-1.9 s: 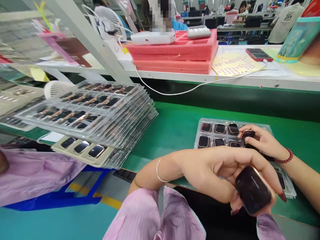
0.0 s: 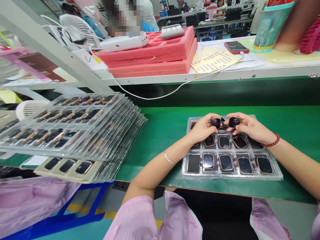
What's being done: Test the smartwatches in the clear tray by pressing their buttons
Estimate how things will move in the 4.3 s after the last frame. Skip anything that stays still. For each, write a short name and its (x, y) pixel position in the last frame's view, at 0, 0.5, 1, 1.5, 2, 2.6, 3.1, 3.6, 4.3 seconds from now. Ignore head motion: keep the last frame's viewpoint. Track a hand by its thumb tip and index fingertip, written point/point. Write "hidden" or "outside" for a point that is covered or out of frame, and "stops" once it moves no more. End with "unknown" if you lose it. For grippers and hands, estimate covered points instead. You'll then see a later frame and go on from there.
rose-gold smartwatch: (215, 123) (212, 125) (185, 168) (212, 129) (210, 129) (212, 126) (212, 122) (210, 122) (208, 123)
rose-gold smartwatch: (234, 122) (264, 127) outside (237, 129) (236, 131) (238, 123) (239, 123) (238, 132) (235, 125)
left hand: (217, 130)/(220, 119) (213, 145)/(219, 117) (195, 169)/(206, 136) (217, 134)/(218, 124) (213, 136)/(217, 124) (212, 128)/(214, 115) (212, 122)/(211, 113) (210, 122)/(211, 114) (206, 121)/(208, 117)
right hand: (232, 128)/(226, 117) (276, 147)/(251, 119) outside/(276, 155) (234, 132)/(228, 125) (235, 136)/(228, 125) (239, 127)/(234, 114) (239, 125)/(235, 116) (239, 135)/(234, 124) (235, 128)/(231, 120)

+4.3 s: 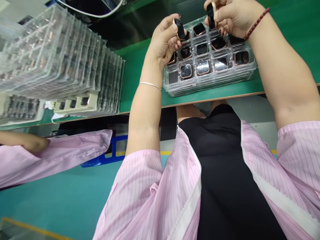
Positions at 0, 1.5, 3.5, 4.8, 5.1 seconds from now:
rose-gold smartwatch: (179, 29) (166, 70) hidden (169, 77) (169, 77)
rose-gold smartwatch: (211, 16) (236, 36) (238, 39) stops
rose-gold smartwatch: (186, 71) (186, 71) hidden (180, 14) (181, 9)
rose-gold smartwatch: (203, 67) (203, 67) hidden outside outside
left hand: (176, 24)/(178, 17) (166, 65)/(166, 63) (184, 73)/(182, 71) (183, 24)/(183, 3) (176, 2)/outside
right hand: (212, 23)/(205, 9) (235, 31)/(231, 31) (201, 65)/(201, 62) (189, 3)/(190, 5) outside

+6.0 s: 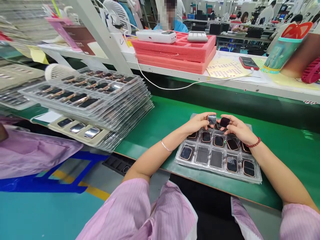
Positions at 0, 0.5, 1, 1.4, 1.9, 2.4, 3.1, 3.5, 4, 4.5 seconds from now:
left hand: (211, 124)/(217, 114) (213, 121)/(217, 120) (213, 125)/(216, 122) (214, 127)/(216, 124) (212, 126)/(216, 123) (214, 124)/(215, 123) (209, 127)/(214, 120) stops
right hand: (225, 127)/(220, 117) (224, 123)/(221, 123) (222, 127)/(220, 123) (222, 126)/(220, 124) (221, 127)/(220, 124) (224, 124)/(222, 123) (223, 130)/(220, 123) stops

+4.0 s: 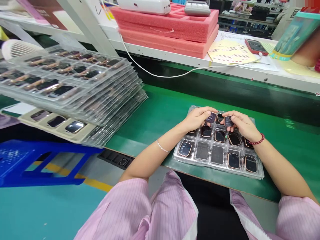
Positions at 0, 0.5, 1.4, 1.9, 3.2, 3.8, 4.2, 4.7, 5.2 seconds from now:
left hand: (214, 114)/(217, 112) (213, 121)/(217, 113) stops
right hand: (227, 118)/(222, 116) (226, 124)/(221, 115) (225, 122)/(220, 118) (225, 124)/(221, 115) (224, 127)/(219, 117) (226, 126)/(220, 117) (226, 127)/(220, 117) (224, 127)/(219, 117) (224, 125)/(220, 118)

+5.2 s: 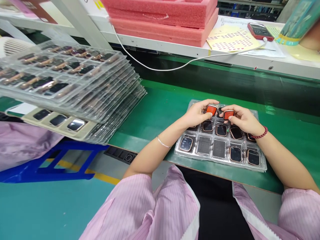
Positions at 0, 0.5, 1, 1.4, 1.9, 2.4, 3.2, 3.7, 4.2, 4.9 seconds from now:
left hand: (213, 116)/(218, 105) (217, 116)/(218, 109) (218, 110)/(217, 113) (216, 108)/(218, 108) (215, 115)/(218, 107) (217, 117)/(217, 110) (217, 118)/(216, 111) (214, 119)/(217, 109) (213, 117)/(217, 108) (212, 117)/(217, 107)

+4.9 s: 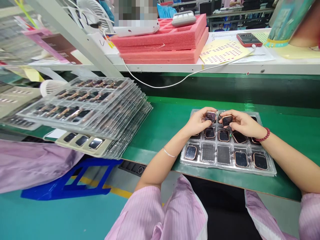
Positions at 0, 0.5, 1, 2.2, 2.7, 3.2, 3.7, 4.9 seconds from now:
rose-gold smartwatch: (210, 116) (210, 112) (208, 108) (211, 116) (212, 116) (212, 117) stops
rose-gold smartwatch: (227, 120) (232, 109) (235, 108) (231, 117) (231, 117) (231, 118) stops
left hand: (213, 123)/(216, 113) (215, 118)/(213, 107) (208, 106)/(212, 110) (213, 123)/(217, 111) (211, 124)/(217, 112) (213, 121)/(217, 113) (215, 119)/(216, 115) (215, 120)/(216, 116)
right hand: (228, 127)/(220, 117) (233, 113)/(225, 107) (240, 108)/(227, 112) (228, 125)/(227, 115) (228, 125)/(226, 115) (228, 126)/(225, 117) (227, 122)/(224, 118) (226, 123)/(223, 118)

